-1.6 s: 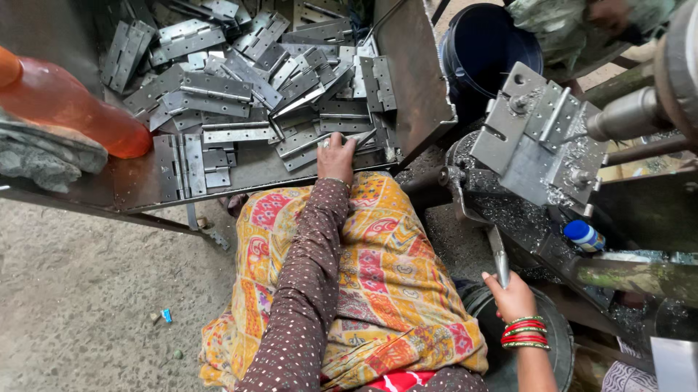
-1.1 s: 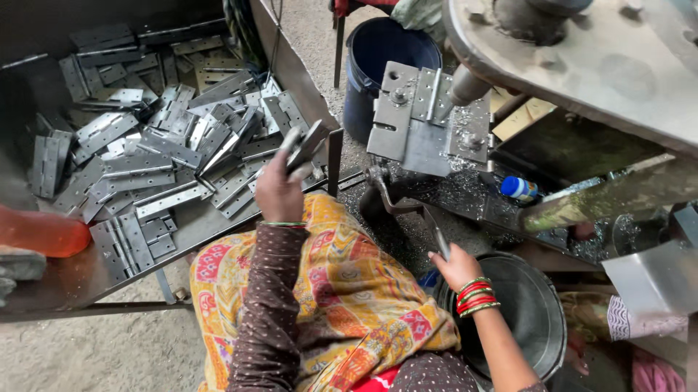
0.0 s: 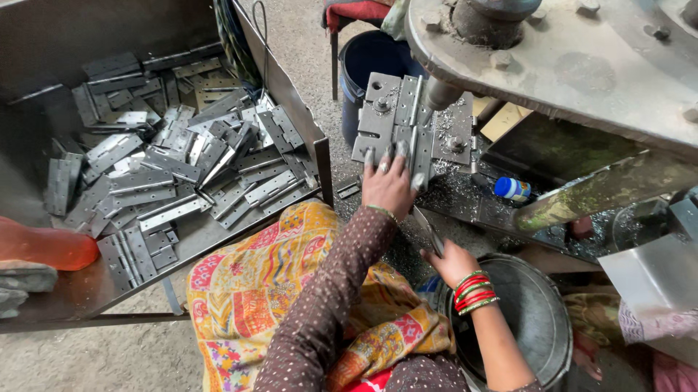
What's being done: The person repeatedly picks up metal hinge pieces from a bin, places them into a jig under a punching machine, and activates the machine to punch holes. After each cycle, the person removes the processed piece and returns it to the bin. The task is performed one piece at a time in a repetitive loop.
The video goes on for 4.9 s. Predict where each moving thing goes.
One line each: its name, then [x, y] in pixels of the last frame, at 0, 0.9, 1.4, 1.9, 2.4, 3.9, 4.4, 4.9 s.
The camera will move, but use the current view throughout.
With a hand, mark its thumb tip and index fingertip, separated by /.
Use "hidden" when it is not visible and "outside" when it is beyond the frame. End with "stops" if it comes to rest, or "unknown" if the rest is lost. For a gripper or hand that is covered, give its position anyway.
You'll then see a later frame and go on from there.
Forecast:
steel hinge: [412, 150] [408, 134] [412, 129] [416, 114] [417, 104] [393, 137] [411, 144] [411, 140]
steel hinge: [413, 101] [414, 81] hidden hidden hidden hidden hidden hidden
metal machine lever handle: [434, 240] [429, 238] [424, 250] [420, 251] [419, 249] [431, 243] [426, 247] [428, 236]
left hand: [418, 177]/[403, 164] [400, 166]/[399, 156] [403, 160]/[402, 153] [407, 152]/[406, 146] [406, 133]/[406, 130] [397, 161]/[378, 142] [405, 169]/[401, 161] [403, 167]/[399, 158]
right hand: [421, 251]/[441, 251] [424, 259]/[444, 264] [418, 257]/[431, 261] [413, 260]/[424, 263] [414, 258]/[426, 262] [422, 256]/[439, 260] [417, 258]/[428, 262] [421, 254]/[436, 258]

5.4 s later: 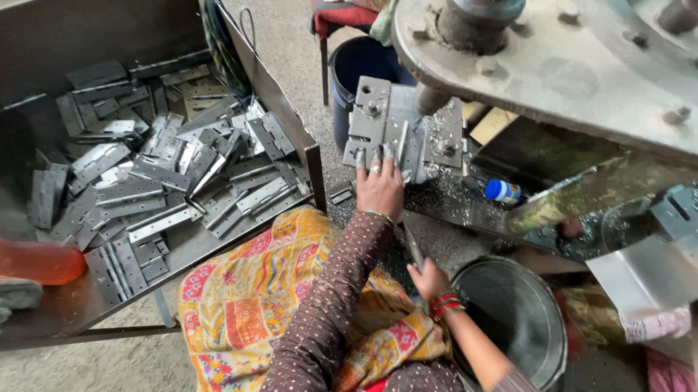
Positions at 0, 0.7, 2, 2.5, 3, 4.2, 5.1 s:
steel hinge: [401, 148] [408, 131] [406, 100] stops
steel hinge: [262, 196] [262, 196] [262, 196] [262, 196] [255, 183] [384, 142] [443, 238]
metal machine lever handle: [416, 254] [425, 248] [424, 245] [428, 232] [425, 234] [429, 245] [449, 270]
left hand: [394, 175]/[393, 161] [399, 161]/[397, 155] [336, 181]/[335, 157] [263, 199]/[253, 169] [258, 187]/[257, 173] [365, 158]/[370, 133] [418, 244]/[423, 233]
right hand: [409, 261]/[422, 264] [419, 263]/[433, 266] [412, 258]/[427, 262] [421, 249]/[432, 256] [420, 249]/[430, 256] [419, 256]/[437, 261] [453, 256]/[449, 226]

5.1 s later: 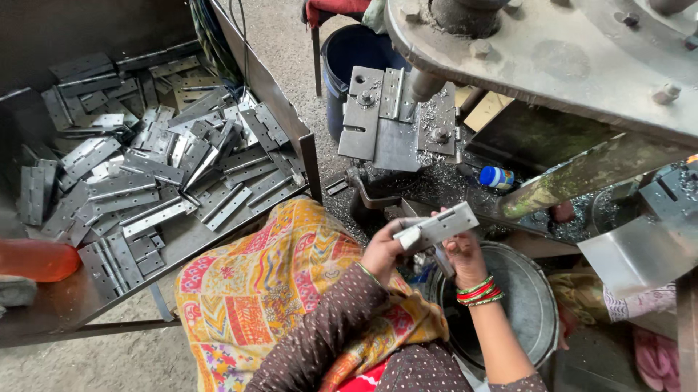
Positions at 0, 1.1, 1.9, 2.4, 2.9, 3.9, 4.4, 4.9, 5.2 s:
steel hinge: [398, 95] [398, 95] [398, 95] [401, 85] [402, 77] hidden hidden hidden hidden
steel hinge: [438, 228] [426, 232] [393, 153] [397, 138] [399, 127] [403, 111] [402, 98] [399, 146] [415, 179]
metal machine lever handle: [442, 258] [442, 258] [422, 227] [412, 240] [422, 235] [411, 245] [408, 246] [422, 232] [425, 233]
left hand: [413, 235]/[419, 223] [401, 242]/[405, 228] [385, 191]/[382, 174] [389, 167]/[388, 154] [392, 156]/[392, 143] [394, 149]/[395, 140] [390, 131]/[392, 127] [392, 188]/[395, 173] [402, 187]/[403, 179]
right hand: [447, 245]/[444, 217] [447, 233]/[440, 223] [413, 243]/[434, 238] [407, 253]/[419, 253] [416, 256]/[431, 255] [404, 253]/[416, 253] [403, 252]/[414, 250] [418, 235]/[437, 224] [421, 239]/[437, 226]

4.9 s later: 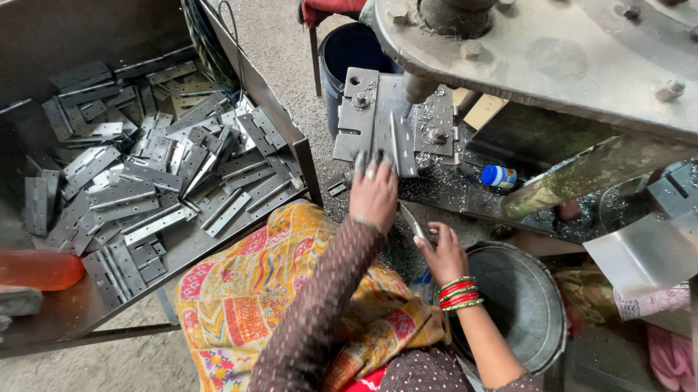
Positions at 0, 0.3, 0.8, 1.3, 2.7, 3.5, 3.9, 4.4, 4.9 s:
steel hinge: [394, 146] [409, 180] [381, 143] [397, 140] [399, 113] [398, 97] [395, 89] stops
metal machine lever handle: [420, 233] [422, 233] [424, 232] [424, 233] [420, 240] [411, 248] [425, 235] [422, 226] [424, 225]
left hand: [388, 188]/[391, 173] [397, 188]/[397, 181] [376, 150]/[369, 129] [394, 166]/[390, 156] [395, 145]/[392, 140] [391, 131]/[392, 131] [313, 178]/[312, 156] [230, 211]/[223, 199] [222, 214]/[223, 210]
right hand: [417, 236]/[436, 223] [420, 239]/[436, 225] [418, 241]/[434, 230] [418, 244]/[436, 233] [415, 255]/[428, 258] [405, 255]/[418, 255] [416, 251]/[430, 254] [413, 242]/[424, 246] [414, 243]/[425, 246]

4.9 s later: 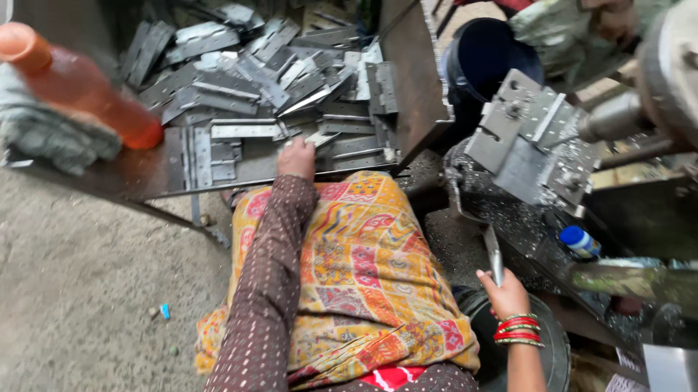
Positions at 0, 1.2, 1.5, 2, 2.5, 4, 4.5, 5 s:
steel hinge: [316, 142] [527, 170] [527, 172] [533, 151] [540, 148] [519, 196] [508, 167] [519, 186]
metal machine lever handle: [495, 261] [483, 264] [459, 268] [470, 269] [481, 270] [486, 271] stops
left hand: [307, 153]/[309, 149] [510, 193]/[508, 178] [508, 194]/[510, 177] [512, 178]/[514, 166] [511, 182]/[515, 173] [506, 225]/[513, 211] [567, 191]/[560, 183] [509, 214]/[508, 190]
right hand: [478, 273]/[485, 280] [470, 276]/[486, 282] [449, 274]/[460, 278] [458, 276]/[468, 282] [466, 286]/[479, 296] [471, 281]/[485, 290] stops

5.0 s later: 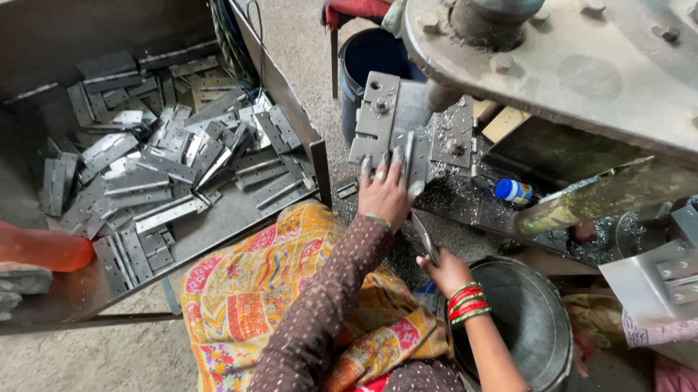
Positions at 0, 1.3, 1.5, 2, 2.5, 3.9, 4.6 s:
steel hinge: [408, 160] [408, 132] [411, 125] [413, 116] [411, 97] stops
steel hinge: [170, 212] [170, 212] [170, 212] [170, 212] [170, 212] [170, 212] [204, 204]
metal machine lever handle: [429, 244] [416, 252] [426, 243] [419, 253] [421, 249] [437, 237] [430, 237]
left hand: [404, 188]/[397, 167] [401, 164]/[398, 157] [401, 163]/[401, 153] [405, 159]/[403, 152] [402, 141]/[402, 137] [195, 200]/[165, 176] [181, 219]/[182, 212]

